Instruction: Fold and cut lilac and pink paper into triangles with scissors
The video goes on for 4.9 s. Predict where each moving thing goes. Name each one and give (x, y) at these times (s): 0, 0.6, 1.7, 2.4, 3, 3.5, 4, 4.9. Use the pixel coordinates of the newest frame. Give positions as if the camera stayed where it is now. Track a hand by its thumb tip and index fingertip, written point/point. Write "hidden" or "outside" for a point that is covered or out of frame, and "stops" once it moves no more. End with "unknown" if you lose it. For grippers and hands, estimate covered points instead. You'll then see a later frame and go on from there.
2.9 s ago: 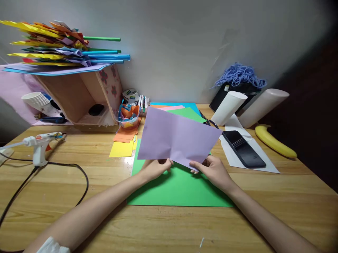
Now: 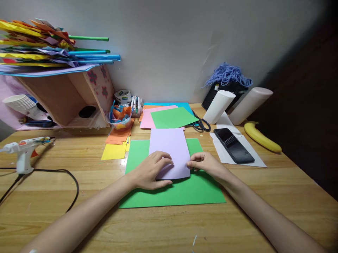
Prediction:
lilac paper sheet: (170, 153) (171, 152) (186, 158) (179, 173) (178, 177) (177, 176) (178, 179) (176, 167)
left hand: (184, 187)/(188, 168) (183, 183)/(186, 169) (149, 146)/(148, 143) (169, 162)/(176, 152) (170, 160)/(172, 151) (170, 160)/(172, 150) (170, 159)/(171, 150) (172, 163)/(171, 148)
right hand: (198, 167)/(201, 169) (197, 168)/(206, 168) (223, 155)/(217, 148) (211, 156)/(208, 147) (208, 151)/(214, 157) (205, 152)/(211, 158) (208, 162)/(218, 166) (207, 153)/(218, 163)

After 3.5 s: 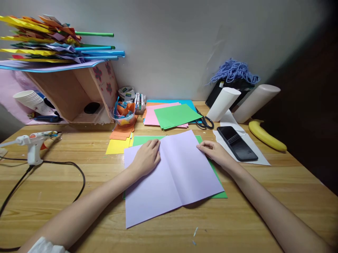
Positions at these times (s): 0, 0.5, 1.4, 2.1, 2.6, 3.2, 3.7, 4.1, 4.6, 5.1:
lilac paper sheet: (180, 171) (180, 174) (179, 163) (182, 164) (185, 156) (190, 152) (194, 154) (202, 156) (182, 140) (179, 148)
left hand: (172, 155)/(174, 146) (173, 155)/(174, 146) (175, 159)/(174, 144) (175, 158)/(174, 144) (173, 155)/(171, 140) (179, 164)/(175, 147) (179, 164)/(175, 147) (180, 163)/(176, 148) (181, 162)/(182, 167) (176, 155)/(173, 170)
right hand: (208, 149)/(214, 155) (210, 158)/(220, 162) (210, 149)/(220, 160) (215, 165)/(227, 172) (210, 157)/(218, 161) (213, 157)/(224, 161) (221, 170)/(220, 167) (234, 163)/(231, 159) (196, 163)/(195, 160) (211, 146)/(210, 141)

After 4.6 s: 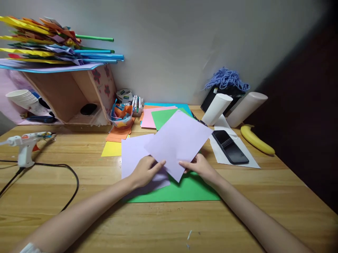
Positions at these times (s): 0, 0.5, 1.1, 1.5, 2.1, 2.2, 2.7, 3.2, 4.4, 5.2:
lilac paper sheet: (178, 143) (175, 151) (176, 147) (172, 150) (166, 157) (166, 158) (166, 159) (166, 160) (171, 169) (171, 169)
left hand: (177, 165)/(178, 170) (172, 157)/(169, 172) (172, 156)/(172, 166) (171, 155)/(173, 167) (169, 152)/(170, 164) (169, 152)/(170, 163) (171, 152)/(171, 164) (172, 152)/(171, 163) (176, 160)/(179, 168) (177, 159)/(183, 164)
right hand: (191, 166)/(191, 163) (206, 149)/(205, 144) (206, 153)/(206, 140) (197, 159)/(200, 144) (195, 172)/(180, 163) (195, 173)/(180, 164) (191, 177)/(177, 170) (189, 179)/(176, 174) (188, 168)/(184, 166) (187, 169)/(182, 165)

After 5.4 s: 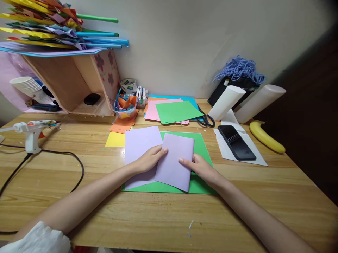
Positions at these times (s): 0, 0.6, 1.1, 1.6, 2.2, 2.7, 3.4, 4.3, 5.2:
lilac paper sheet: (175, 161) (176, 161) (175, 161) (176, 163) (174, 164) (174, 164) (180, 152) (179, 146) (179, 149)
left hand: (181, 152)/(187, 156) (182, 153)/(186, 159) (182, 152)/(186, 158) (180, 149)/(180, 159) (179, 150)/(183, 152) (180, 151)/(183, 155) (184, 156)/(176, 166) (186, 158)/(180, 166) (176, 154)/(179, 158)
right hand: (192, 162)/(186, 158) (192, 160)/(187, 158) (191, 160)/(186, 158) (192, 161)/(186, 158) (191, 163)/(185, 161) (190, 163)/(186, 162) (200, 151)/(197, 153) (198, 157)/(192, 155) (213, 155)/(198, 151)

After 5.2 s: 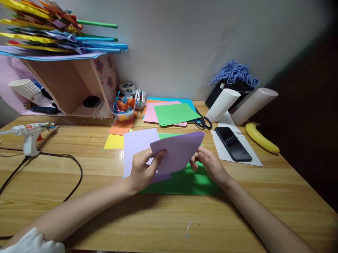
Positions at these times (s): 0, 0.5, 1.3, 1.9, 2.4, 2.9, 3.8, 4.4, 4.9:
lilac paper sheet: (177, 151) (172, 162) (173, 171) (173, 171) (173, 171) (173, 171) (172, 165) stops
left hand: (174, 155)/(177, 159) (176, 151)/(175, 160) (182, 157)/(178, 165) (181, 155)/(178, 164) (181, 155)/(179, 165) (181, 155)/(179, 165) (176, 152)/(170, 163) stops
right hand: (210, 156)/(196, 152) (196, 155)/(199, 163) (198, 154)/(201, 154) (198, 153)/(201, 155) (198, 153)/(201, 155) (198, 153)/(201, 155) (188, 169)/(186, 161) (193, 155)/(196, 164) (196, 153)/(199, 161)

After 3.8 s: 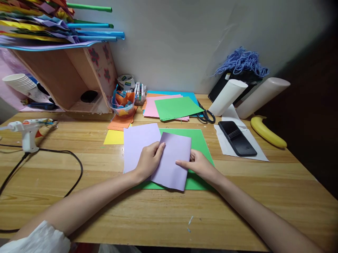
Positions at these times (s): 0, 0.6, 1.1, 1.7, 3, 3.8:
lilac paper sheet: (172, 160) (172, 159) (171, 161) (172, 162) (176, 146) (175, 143)
left hand: (177, 147)/(170, 158) (176, 146)/(169, 157) (178, 147)/(171, 158) (178, 148)/(171, 159) (183, 151)/(177, 160) (181, 147)/(177, 158)
right hand: (189, 165)/(187, 157) (195, 150)/(198, 159) (198, 148)/(200, 156) (198, 148)/(196, 151) (195, 154)/(196, 160) (199, 171)/(197, 169)

